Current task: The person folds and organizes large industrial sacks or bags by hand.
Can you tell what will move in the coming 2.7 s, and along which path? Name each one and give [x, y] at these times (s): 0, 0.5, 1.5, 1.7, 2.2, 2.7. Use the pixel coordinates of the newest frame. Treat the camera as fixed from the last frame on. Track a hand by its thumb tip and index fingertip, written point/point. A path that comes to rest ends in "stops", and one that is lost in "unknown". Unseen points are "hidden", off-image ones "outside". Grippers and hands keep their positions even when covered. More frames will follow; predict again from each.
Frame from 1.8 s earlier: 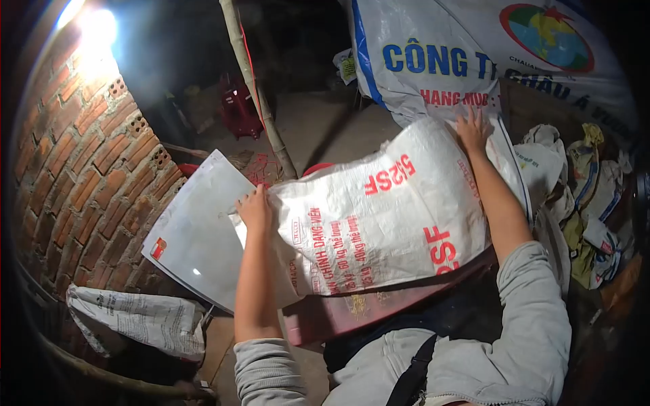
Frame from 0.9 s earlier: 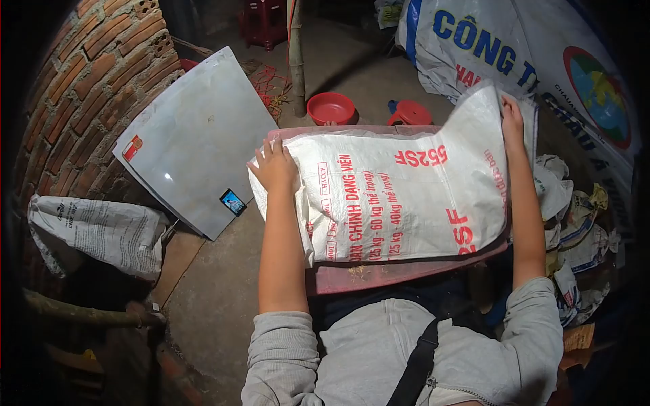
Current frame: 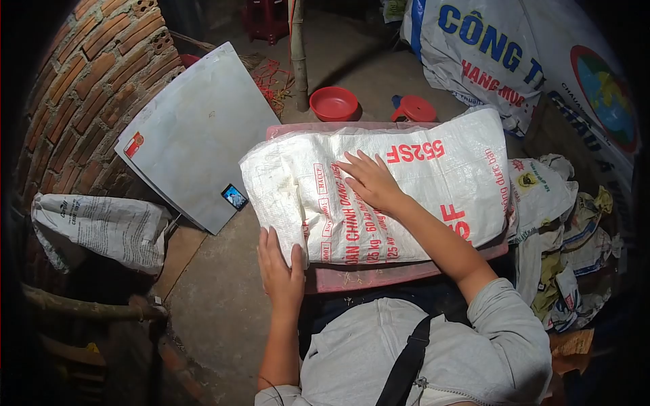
left hand: [297, 246]/[271, 227] [284, 258]/[280, 247] [255, 254]/[254, 248] [256, 252]/[255, 245] [261, 247]/[262, 242] [255, 262]/[252, 259]
right hand: [349, 182]/[341, 164] [350, 183]/[342, 165] [361, 176]/[356, 157] stops

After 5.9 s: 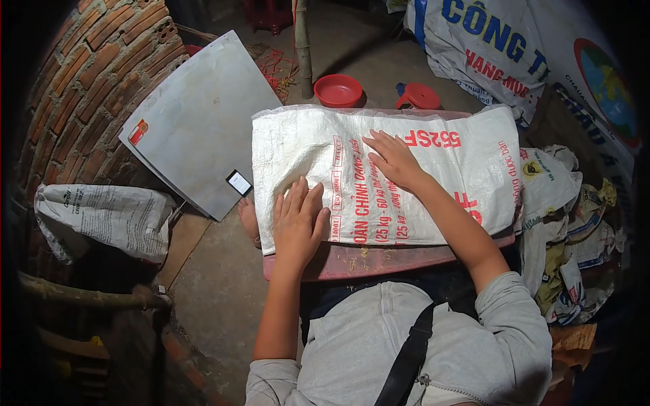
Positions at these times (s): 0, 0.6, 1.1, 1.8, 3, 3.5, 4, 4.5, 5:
left hand: [325, 210]/[318, 186] [357, 164]/[351, 141] [353, 168]/[348, 146] unknown

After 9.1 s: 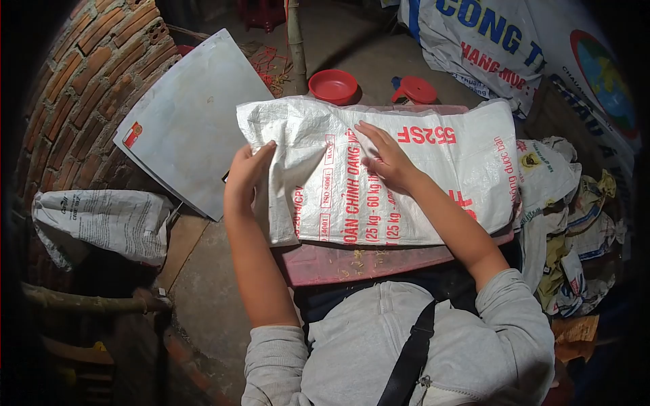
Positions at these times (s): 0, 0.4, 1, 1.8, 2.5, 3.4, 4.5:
white woven sack with red 552SF print: [380, 176] [380, 174] [392, 163] [413, 161] [414, 161] [420, 172] [389, 161]
left hand: [271, 140]/[267, 146] [293, 172]/[293, 166] [348, 152]/[356, 132] unknown
right hand: [361, 161]/[358, 131] [355, 171]/[351, 140] [377, 140]/[366, 131] [430, 122]/[414, 116] [458, 113]/[441, 105] [413, 128]/[416, 114] [378, 126]/[376, 111]

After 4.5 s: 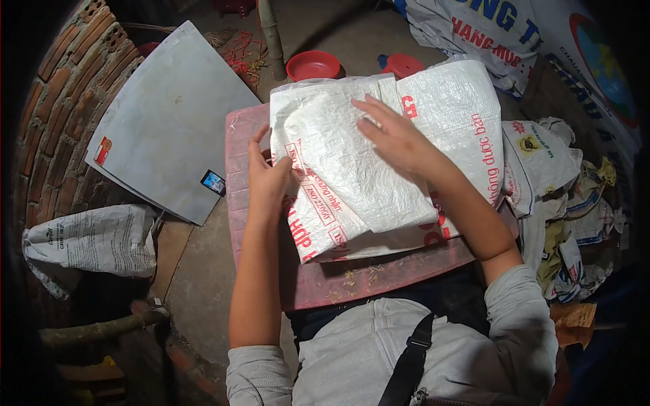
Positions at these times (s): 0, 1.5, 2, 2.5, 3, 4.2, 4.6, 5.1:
white woven sack with red 552SF print: [378, 167] [388, 170] [396, 166] [400, 175] [391, 175] [332, 172] [328, 169] [330, 166]
white woven sack with blue stripe: hidden [505, 161] [505, 161] [505, 161] [505, 161] [505, 161] [505, 161] [439, 137]
left hand: [289, 161]/[269, 128] [375, 210]/[330, 126] [384, 191]/[367, 133] [365, 179]/[354, 144] [357, 175]/[325, 140] [318, 161]/[297, 128] [292, 168]/[271, 124] [275, 171]/[258, 122]
right hand: [362, 126]/[360, 104] [400, 151]/[371, 135] [425, 102]/[397, 105] [416, 149]/[399, 121] [400, 168]/[377, 133] [344, 191]/[326, 159] [348, 188]/[330, 155] [394, 140]/[395, 112]

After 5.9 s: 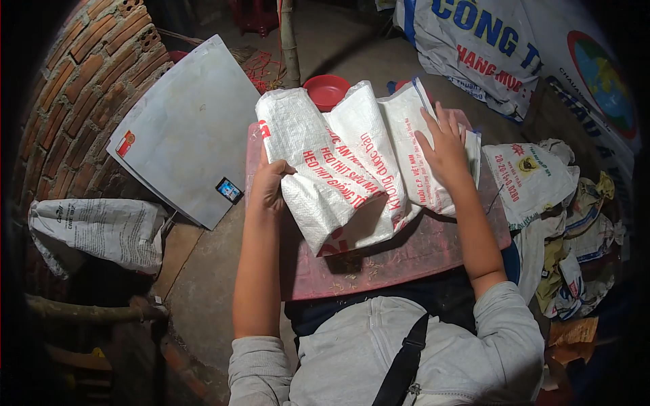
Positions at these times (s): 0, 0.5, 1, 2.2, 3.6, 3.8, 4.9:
white woven sack with red 552SF print: [335, 171] [333, 170] [335, 168] [340, 185] [357, 171] [357, 171] [369, 181]
white woven sack with blue stripe: [418, 150] [412, 150] [411, 151] [415, 178] [414, 158] [409, 157] [392, 141]
left hand: [291, 172]/[275, 132] [292, 170]/[278, 130] [285, 149]/[296, 138] [297, 151]/[313, 128] [359, 172]/[322, 141] [354, 171]/[320, 138] [347, 170]/[331, 135]
right hand: [419, 134]/[425, 111] [405, 142]/[412, 122] [400, 149]/[403, 130] [408, 141]/[395, 140] [375, 153]/[367, 136] [370, 154]/[362, 144] [359, 160]/[363, 131]

